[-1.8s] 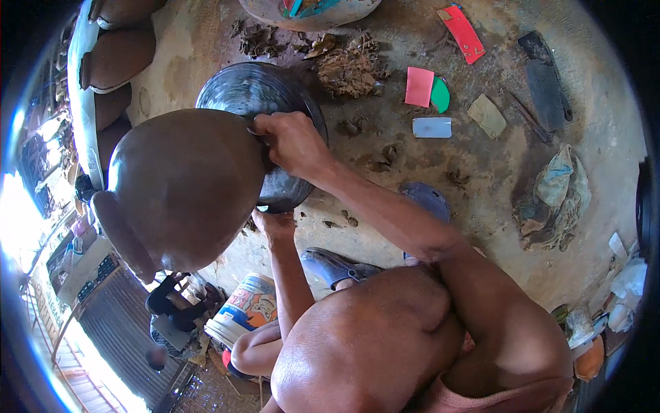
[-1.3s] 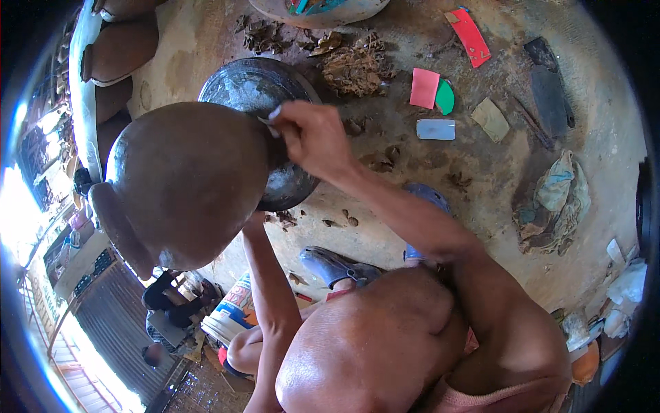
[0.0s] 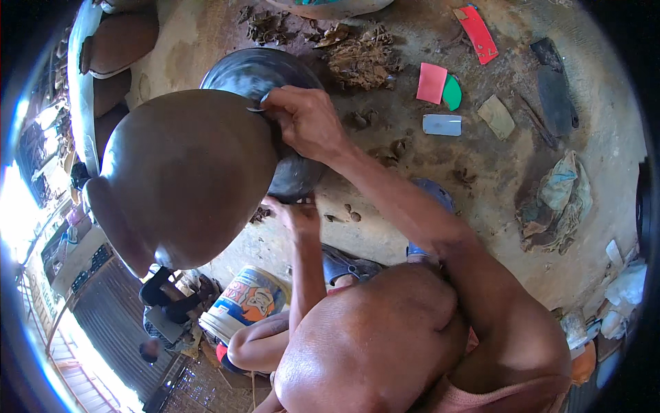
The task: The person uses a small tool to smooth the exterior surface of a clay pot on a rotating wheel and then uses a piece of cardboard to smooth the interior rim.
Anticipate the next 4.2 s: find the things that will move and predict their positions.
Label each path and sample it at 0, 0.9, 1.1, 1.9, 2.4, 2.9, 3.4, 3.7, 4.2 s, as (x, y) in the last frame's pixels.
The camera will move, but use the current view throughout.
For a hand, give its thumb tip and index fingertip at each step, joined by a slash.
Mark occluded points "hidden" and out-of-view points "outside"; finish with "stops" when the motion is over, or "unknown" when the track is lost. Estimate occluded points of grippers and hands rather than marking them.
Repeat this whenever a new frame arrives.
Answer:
dark round pottery wheel: (274, 122) hidden hidden (284, 131) (277, 122) (280, 119) (273, 131) (271, 125) (274, 121)
translucent white plastic smoothing strip: (256, 108) (266, 130) (211, 74) (167, 91) (237, 128) (249, 151) (216, 105) (238, 121) (256, 160)
right hand: (283, 110)/(271, 104) (285, 133)/(274, 127) (226, 76)/(215, 71) (197, 85)/(184, 79) (263, 127)/(247, 120) (277, 155)/(256, 148) (246, 96)/(230, 93) (268, 119)/(249, 115) (283, 171)/(268, 162)

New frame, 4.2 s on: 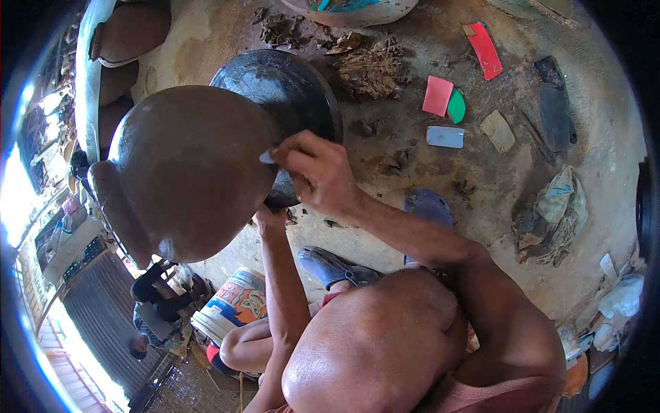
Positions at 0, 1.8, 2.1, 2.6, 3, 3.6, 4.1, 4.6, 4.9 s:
large brown clay pot: (188, 173) (185, 174) (191, 172) (193, 164) (201, 158) (199, 157) (193, 161) stops
dark round pottery wheel: (284, 122) (280, 122) (286, 121) (290, 117) (296, 114) (296, 113) (290, 118) (295, 116) (296, 119)
translucent white plastic smoothing strip: (268, 157) (263, 133) (266, 131) (263, 132) (269, 132) (255, 140) (251, 154) (254, 156) (248, 179)
left hand: (248, 182)/(259, 167) (253, 196)/(268, 181) (253, 197)/(271, 185) (258, 196)/(278, 183) (298, 185)/(322, 171) (262, 192)/(282, 176) (265, 191)/(285, 175) (284, 190)/(303, 179) (257, 190)/(270, 172)
right hand: (294, 171)/(279, 160) (285, 142)/(268, 136) (296, 137)/(277, 131) (289, 139)/(270, 134) (294, 139)/(273, 133) (286, 145)/(263, 139) (283, 156)/(261, 154) (287, 159)/(262, 157) (281, 186)/(262, 183)

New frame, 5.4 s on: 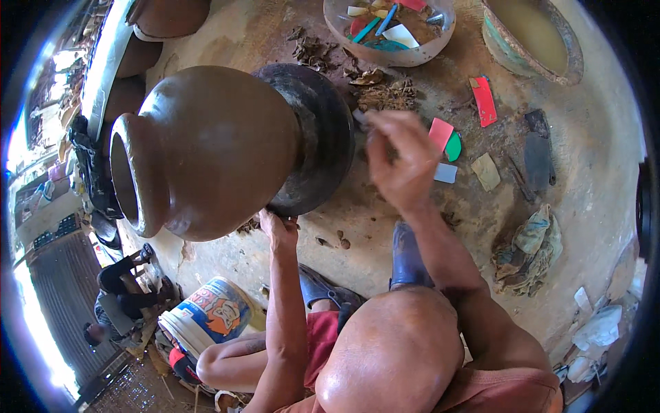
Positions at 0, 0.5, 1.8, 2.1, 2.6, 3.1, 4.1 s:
large brown clay pot: (205, 153) (209, 154) (256, 124) (256, 132) (279, 132) (303, 115) (297, 105)
dark round pottery wheel: (307, 138) (311, 139) (349, 143) (353, 138) (385, 143) (368, 158) (324, 197)
translucent white plastic smoothing strip: (360, 118) (434, 91) (443, 167) (430, 11) (412, 15) outside (157, 125)
left hand: (255, 197)/(266, 190) (252, 210)/(258, 204) (260, 205)/(270, 199) (276, 201)/(276, 192) (274, 212)/(276, 205) (253, 171)/(255, 164) (244, 164)/(250, 155)
right hand: (374, 132)/(369, 118) (441, 99)/(441, 92) (450, 171)/(451, 165) (433, 15)/(433, 11) (416, 22)/(417, 20) outside (180, 123)/(140, 125)

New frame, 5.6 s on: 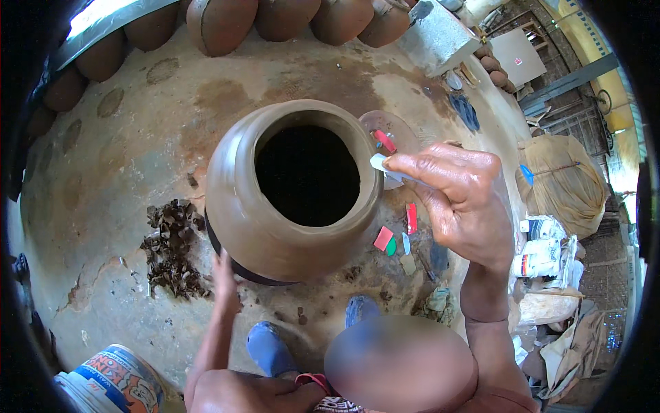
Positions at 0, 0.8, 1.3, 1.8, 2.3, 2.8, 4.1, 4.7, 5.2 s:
large brown clay pot: (295, 191) (294, 188) (292, 190) (284, 186) (259, 184) (251, 182) (259, 176) (263, 178) (270, 182)
dark round pottery wheel: (247, 271) (237, 267) (243, 276) (269, 278) (285, 275) (270, 278) stops
translucent white plastic smoothing strip: (387, 168) (386, 166) (394, 182) (397, 179) (401, 184) (390, 184) (389, 202) (389, 201) (387, 196)
left hand: (225, 248)/(227, 249) (268, 278)/(269, 283) (268, 277)/(273, 284) (261, 272)/(265, 276) (251, 270)/(256, 274) (224, 264)/(228, 266) (235, 262)/(238, 265) (202, 242)/(211, 242) (206, 238)/(212, 237)
right hand: (417, 178)/(393, 159) (422, 183)/(392, 161) (426, 194)/(397, 172) (410, 188)/(394, 166) (402, 194)/(401, 171) (392, 191)/(389, 171) (391, 212)/(389, 188) (391, 211)/(388, 184) (389, 207)/(390, 181)

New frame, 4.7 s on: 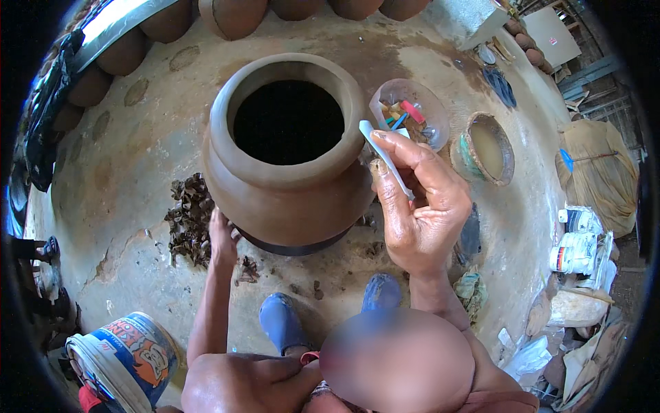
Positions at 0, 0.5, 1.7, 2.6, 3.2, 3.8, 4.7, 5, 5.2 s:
large brown clay pot: (289, 151) (296, 154) (296, 154) (288, 152) (287, 147) (286, 148) (295, 147) (303, 147) (305, 141)
dark round pottery wheel: (294, 248) (296, 248) hidden (310, 252) (297, 251) (309, 251) (307, 247) (303, 249) (296, 244)
translucent white plastic smoothing strip: (382, 155) (380, 149) (392, 153) (388, 170) (376, 170) (386, 173) (390, 173) (386, 173) (391, 162)
left hand: (227, 213)/(237, 214) (231, 209)/(238, 209) (272, 243)/(275, 242) (276, 244)/(281, 248) (238, 225)/(243, 224) (288, 248)/(294, 252) (285, 244)/(288, 248) (261, 232)/(265, 233) (281, 236)/(281, 243)
right hand: (386, 167)/(379, 134) (385, 162)/(381, 132) (393, 166)/(390, 137) (388, 186)/(388, 152) (378, 180)/(378, 146) (385, 182)/(386, 150) (387, 185)/(390, 150) (379, 184)/(380, 147) (386, 176)/(387, 141)

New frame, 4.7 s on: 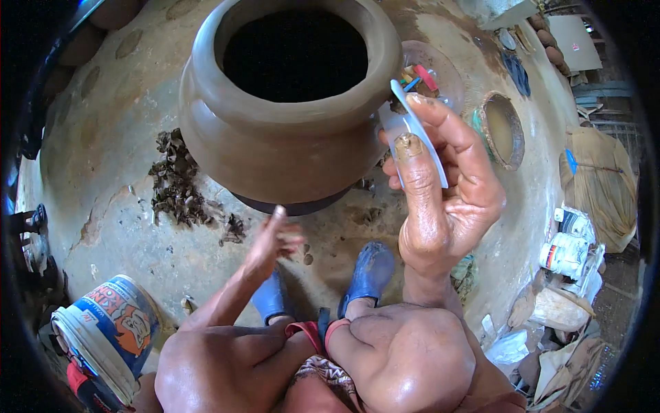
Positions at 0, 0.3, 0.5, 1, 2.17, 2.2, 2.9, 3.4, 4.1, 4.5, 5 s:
large brown clay pot: (289, 98) (297, 98) (300, 92) (300, 97) (281, 103) (280, 103) (289, 98) (231, 96) (209, 102) (227, 106) (262, 111)
dark round pottery wheel: (294, 208) (289, 209) (282, 204) (282, 210) (282, 210) (282, 209) (293, 202) (311, 163) (294, 152) (313, 162) (300, 201)
translucent white plastic smoothing strip: (412, 128) (408, 126) (415, 114) (408, 111) (374, 152) (376, 153) (429, 161) (447, 197) (435, 192) (439, 201) (439, 201)
green oval plastic scraper: hidden hidden (415, 194) (415, 194) (415, 194) (415, 194) (415, 194) (415, 194) (415, 194) (415, 187) (444, 161)
left hand: (269, 203)/(273, 208) (244, 189)/(249, 190) (266, 194)/(266, 202) (244, 187)/(249, 190) (222, 161)/(221, 159) (222, 160)/(221, 158) (224, 175)/(220, 170) (212, 178)/(214, 176) (203, 181)/(208, 176) (214, 182)/(218, 180) (220, 187)/(218, 182)
right hand: (408, 142)/(415, 99) (396, 139)/(402, 93) (406, 131)/(413, 87) (401, 127)/(407, 85) (389, 163)/(376, 111) (392, 165)/(378, 116) (429, 171)/(427, 162) (450, 205)/(453, 196) (435, 197)/(438, 186) (412, 191)/(419, 182) (447, 164)/(450, 171)

